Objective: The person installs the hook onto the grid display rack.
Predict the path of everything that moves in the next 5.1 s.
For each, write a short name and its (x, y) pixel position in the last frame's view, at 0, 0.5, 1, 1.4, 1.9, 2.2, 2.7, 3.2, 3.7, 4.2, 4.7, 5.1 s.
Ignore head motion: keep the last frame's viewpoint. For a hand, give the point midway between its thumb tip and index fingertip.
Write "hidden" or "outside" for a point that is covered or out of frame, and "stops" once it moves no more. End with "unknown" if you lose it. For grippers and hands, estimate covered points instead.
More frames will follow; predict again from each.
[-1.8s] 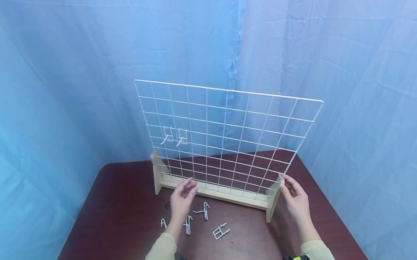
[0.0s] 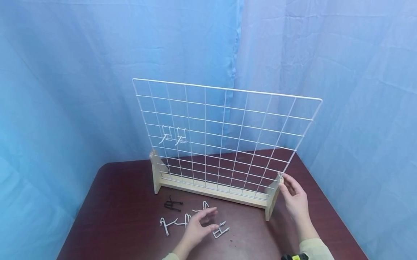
white wire hook: (221, 230) (221, 230) (221, 230) (222, 230) (222, 231) (222, 230) (221, 223) (219, 219) (216, 211) (210, 196) (204, 179) (201, 174)
left hand: (220, 215) (224, 220) (225, 223) (225, 223) (225, 224) (224, 223) (222, 217) (220, 213) (216, 206) (209, 191) (203, 178) (199, 172)

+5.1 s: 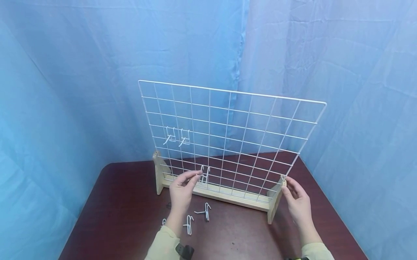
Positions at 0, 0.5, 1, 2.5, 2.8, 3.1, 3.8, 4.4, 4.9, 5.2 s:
white wire hook: (204, 175) (204, 174) (202, 167) (201, 152) (201, 148) (201, 145) (201, 139) (202, 140) stops
left hand: (202, 173) (202, 172) (200, 166) (200, 151) (199, 148) (199, 145) (200, 139) (202, 140) (202, 143) (202, 144)

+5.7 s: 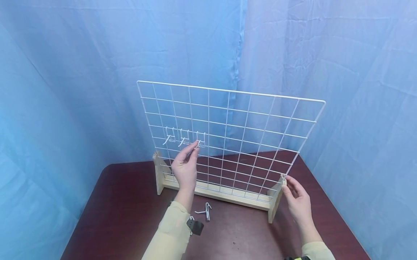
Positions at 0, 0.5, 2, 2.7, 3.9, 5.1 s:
left hand: (201, 146) (199, 151) (186, 175) (178, 186) (171, 205) (174, 223)

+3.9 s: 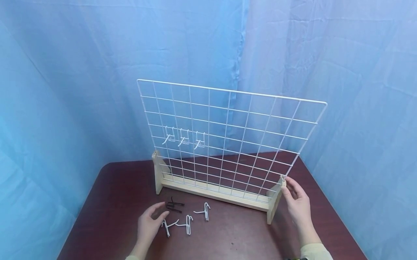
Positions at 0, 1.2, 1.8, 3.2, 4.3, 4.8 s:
white wire hook: (167, 227) (167, 228) (167, 227) (160, 222) (154, 231) (154, 232)
left hand: (170, 205) (173, 223) (172, 225) (169, 217) (164, 214) (163, 218)

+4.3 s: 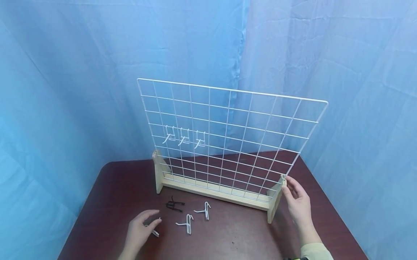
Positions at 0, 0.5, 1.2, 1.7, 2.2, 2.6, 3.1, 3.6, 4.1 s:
white wire hook: (154, 230) (155, 231) (153, 230) (152, 230) (157, 229) (159, 226) stops
left hand: (164, 214) (164, 218) (158, 219) (153, 224) (159, 219) (165, 214) (164, 213) (159, 222) (159, 223)

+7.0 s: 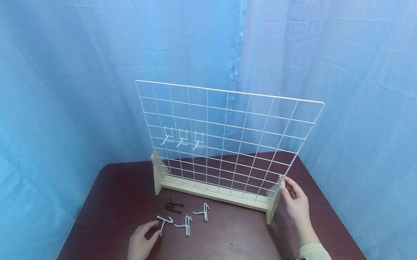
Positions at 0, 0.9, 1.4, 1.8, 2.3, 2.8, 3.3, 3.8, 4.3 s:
white wire hook: (165, 222) (164, 221) (164, 220) (164, 222) (165, 221) (165, 220) (169, 213) (172, 206) (180, 200)
left hand: (164, 225) (167, 226) (164, 225) (162, 224) (163, 221) (164, 217) (166, 210) (170, 205) (177, 198)

